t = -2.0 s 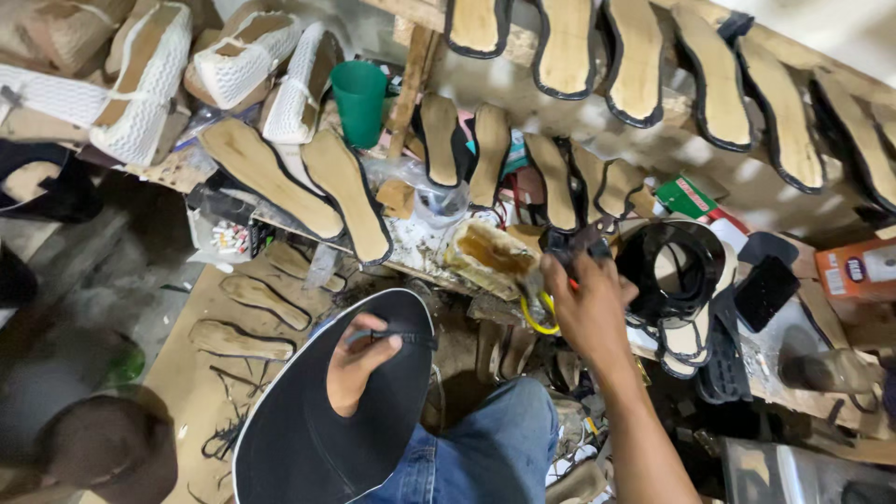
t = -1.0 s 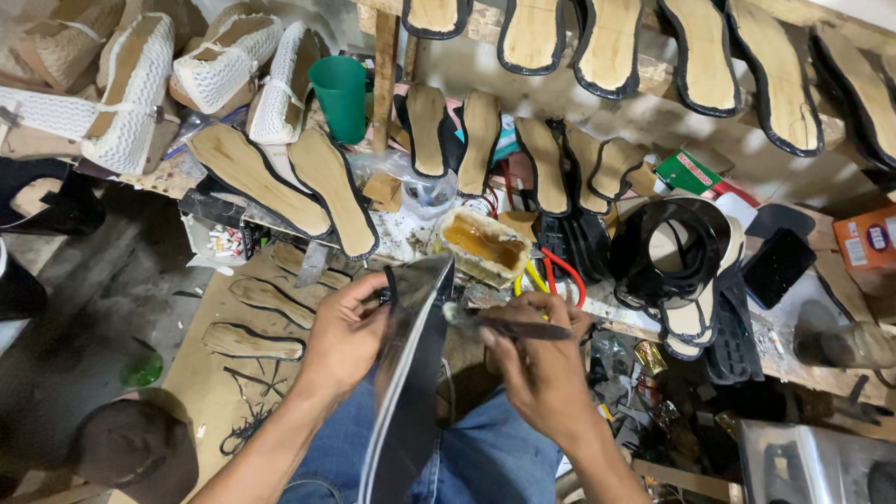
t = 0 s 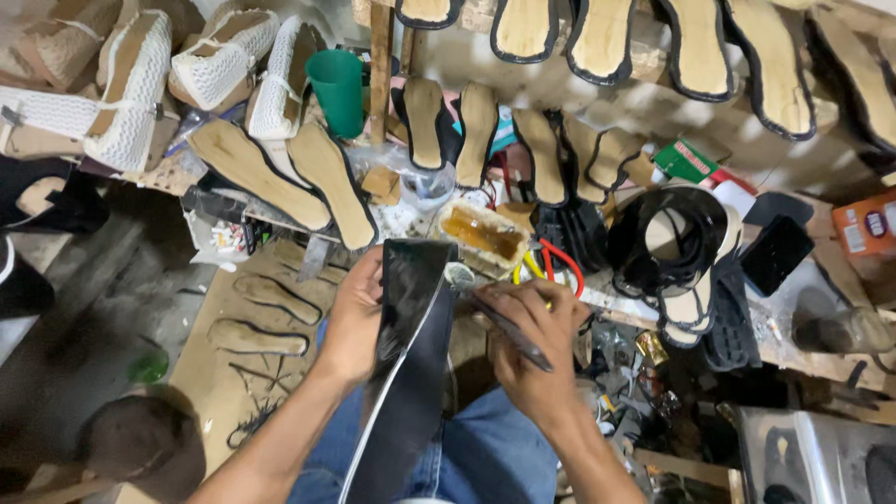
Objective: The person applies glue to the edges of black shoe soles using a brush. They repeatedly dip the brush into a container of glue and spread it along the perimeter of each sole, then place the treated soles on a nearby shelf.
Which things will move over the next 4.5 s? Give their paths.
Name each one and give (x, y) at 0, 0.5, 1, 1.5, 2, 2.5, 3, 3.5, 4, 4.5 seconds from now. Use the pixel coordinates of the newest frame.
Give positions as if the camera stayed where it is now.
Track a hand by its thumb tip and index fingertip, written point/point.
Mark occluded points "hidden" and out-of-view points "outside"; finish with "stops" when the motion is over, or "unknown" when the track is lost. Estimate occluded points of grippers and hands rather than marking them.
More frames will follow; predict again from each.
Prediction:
glue brush with dark handle: (498, 318) (520, 294) (508, 222) (515, 272) (521, 288) (508, 278) (512, 297) (509, 290) (543, 266) (544, 223)
black shoe upper with white trim: (403, 371) (406, 350) (393, 355) (414, 348) (394, 339) (405, 352) (391, 326) (383, 354) (365, 331) (340, 308)
left hand: (425, 297)/(416, 253) (419, 265)/(406, 243) (408, 278)/(389, 252) (426, 293)/(417, 261) (402, 273)/(385, 238) (419, 291)/(398, 296) (405, 276)/(400, 278) (417, 312)/(412, 319) (400, 316)/(393, 310) (389, 320)/(379, 325)
right hand: (485, 317)/(486, 295) (494, 295)/(497, 283) (496, 240)/(508, 237) (506, 278)/(505, 261) (507, 300)/(504, 279) (500, 290)/(493, 270) (459, 330)/(508, 271) (488, 293)/(481, 281) (516, 271)/(513, 264) (518, 244)/(522, 248)

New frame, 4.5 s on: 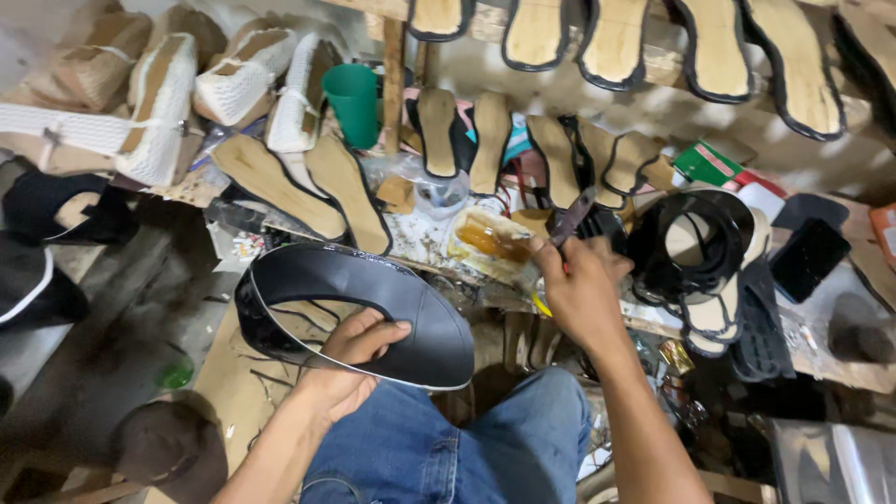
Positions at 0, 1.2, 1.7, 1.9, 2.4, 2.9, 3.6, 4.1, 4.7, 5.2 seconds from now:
glue brush with dark handle: (560, 230) (530, 295) (547, 253) (530, 224) (557, 278) (525, 291) (543, 285) (504, 361) (512, 379) (556, 301)
black shoe upper with white trim: (356, 316) (347, 332) (351, 340) (380, 364) (388, 358) (426, 311) (415, 305) (408, 276) (410, 292) (428, 242)
left hand: (404, 328)/(394, 334) (424, 324)/(414, 352) (410, 299)/(408, 324) (406, 314)/(410, 326) (435, 317)/(442, 324) (439, 261)/(439, 295) (438, 285)/(420, 302) (421, 256)/(415, 265) (408, 262)/(409, 263) (385, 272)/(401, 263)
right hand: (533, 251)/(537, 255) (514, 302)/(503, 285) (521, 264)/(524, 254) (515, 237)/(532, 240) (533, 282)/(528, 267) (482, 326)/(525, 272) (519, 289)/(517, 281) (492, 373)/(489, 351) (498, 381)/(490, 358) (466, 347)/(583, 271)

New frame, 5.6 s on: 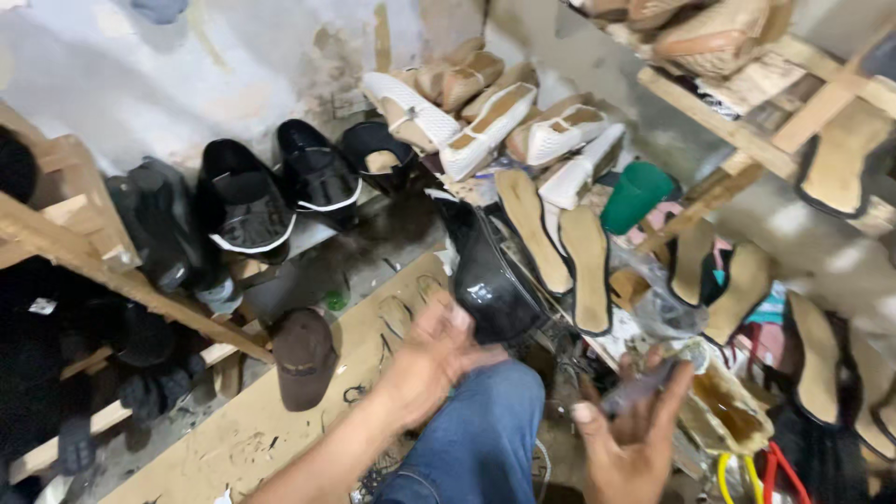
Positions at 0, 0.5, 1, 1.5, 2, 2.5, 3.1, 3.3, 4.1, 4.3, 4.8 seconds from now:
glue brush with dark handle: (641, 384) (697, 478) outside outside outside outside (784, 395) (804, 447) (723, 490) (725, 492) (711, 503)
black shoe upper with white trim: outside outside outside outside outside outside (457, 409) (521, 378) (567, 459) (575, 460) (544, 441)
right hand: (584, 410)/(690, 371) (656, 479)/(731, 455) outside outside outside outside (745, 398)/(753, 408) (766, 441)/(779, 449) (690, 483)/(700, 473) (705, 486)/(728, 465) (675, 490)/(678, 479)

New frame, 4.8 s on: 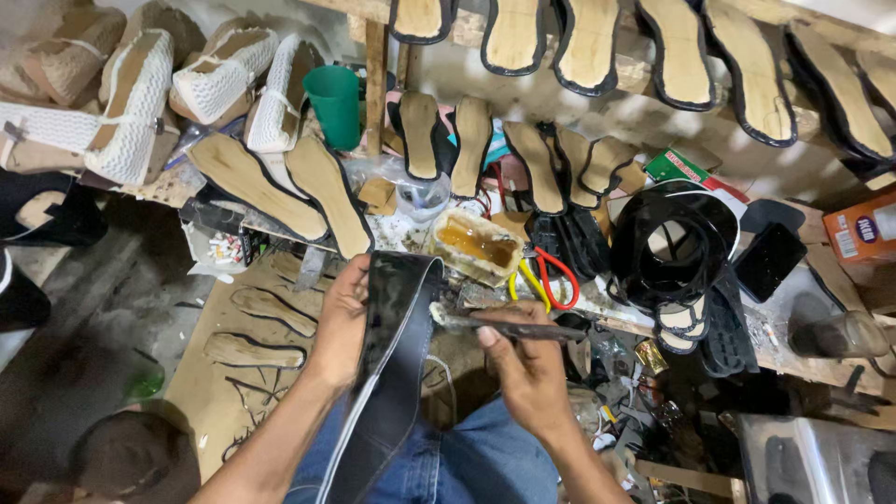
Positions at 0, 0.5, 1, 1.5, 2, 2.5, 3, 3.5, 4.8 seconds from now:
glue brush with dark handle: (507, 326) (504, 227) (524, 306) (513, 335) (501, 314) (504, 316) (509, 279) (493, 282) (514, 270)
black shoe upper with white trim: (384, 371) (374, 381) (411, 365) (385, 361) (414, 369) (409, 337) (407, 359) (408, 357) (409, 344)
left hand: (406, 297)/(398, 272) (405, 307)/(386, 274) (432, 308)/(422, 269) (419, 290)/(412, 284) (422, 303)/(415, 270) (412, 281)/(410, 283) (427, 329)/(424, 319) (422, 335)/(406, 340) (436, 336)/(448, 319)
right hand: (481, 336)/(481, 326) (490, 242)/(508, 244) (502, 313)/(502, 302) (496, 332)/(496, 310) (490, 314)/(481, 289) (457, 336)/(500, 284) (494, 291)/(488, 274) (488, 291)/(474, 278) (498, 280)/(490, 269)

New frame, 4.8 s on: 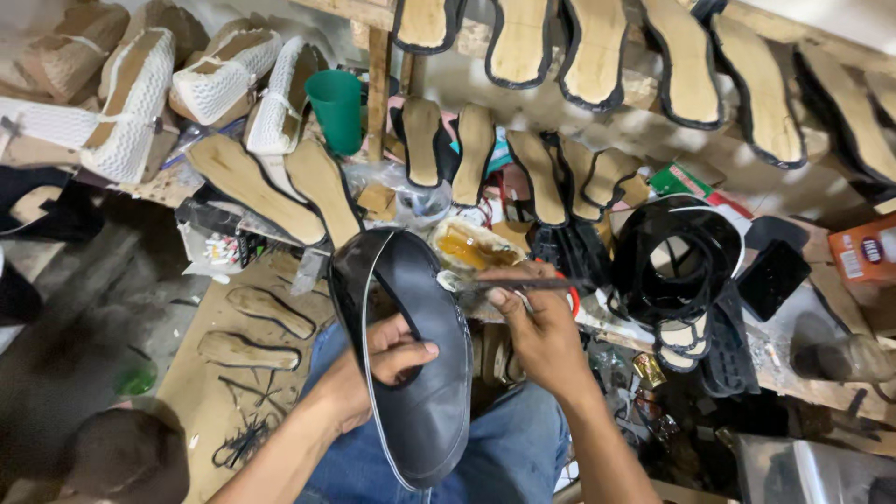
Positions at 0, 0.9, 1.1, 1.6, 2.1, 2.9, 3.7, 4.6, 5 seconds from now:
glue brush with dark handle: (512, 283) (505, 285) (496, 297) (515, 256) (527, 279) (525, 270) (533, 271) (538, 298) (478, 318)
black shoe upper with white trim: (403, 357) (357, 330) (365, 328) (318, 351) (340, 365) (354, 344) (364, 352) (385, 347) (383, 312)
left hand: (431, 348)/(444, 330) (405, 333)/(418, 333) (410, 328)/(421, 336) (380, 315)/(377, 335) (394, 337)/(380, 356) (373, 299)/(367, 336) (378, 298)/(379, 299) (411, 300)/(394, 330) (387, 269)/(386, 268)
right hand: (496, 293)/(488, 281) (485, 294)/(474, 292) (485, 306)/(474, 296) (500, 270)/(503, 265) (507, 284)/(498, 285) (509, 284)/(513, 276) (505, 281)/(504, 272) (511, 306)/(501, 300) (441, 351)/(484, 284)

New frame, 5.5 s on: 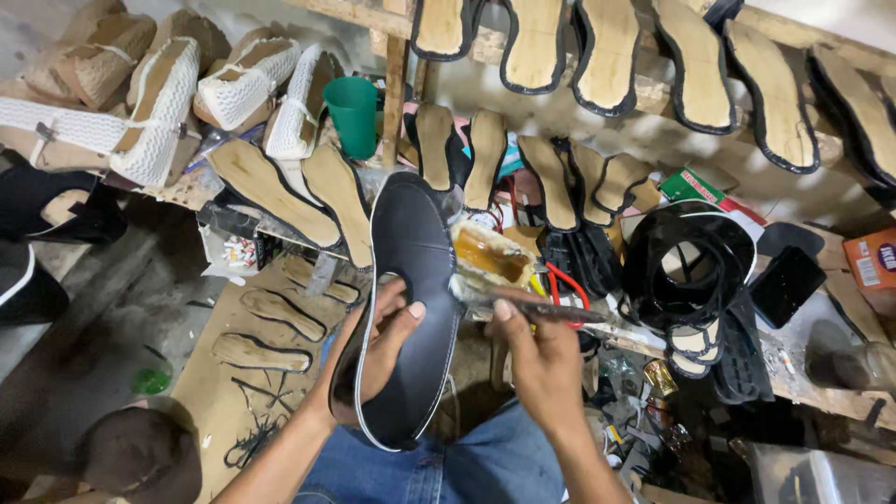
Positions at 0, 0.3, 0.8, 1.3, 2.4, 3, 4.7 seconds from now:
glue brush with dark handle: (529, 302) (515, 335) (494, 377) (501, 378) (433, 315) (452, 333) (728, 292)
black shoe upper with white trim: (398, 311) (396, 304) (392, 325) (374, 297) (309, 246) (371, 255) hidden
left hand: (413, 312)/(397, 285) (410, 305)/(397, 284) (409, 315)/(402, 280) (389, 298)/(369, 267) (277, 341)/(294, 319) (307, 343)/(322, 320) unknown
right hand: (505, 313)/(499, 304) (490, 344)/(489, 342) (475, 384)/(469, 376) (490, 378)/(481, 357) (416, 328)/(408, 299) (431, 341)/(423, 311) (667, 295)/(766, 275)

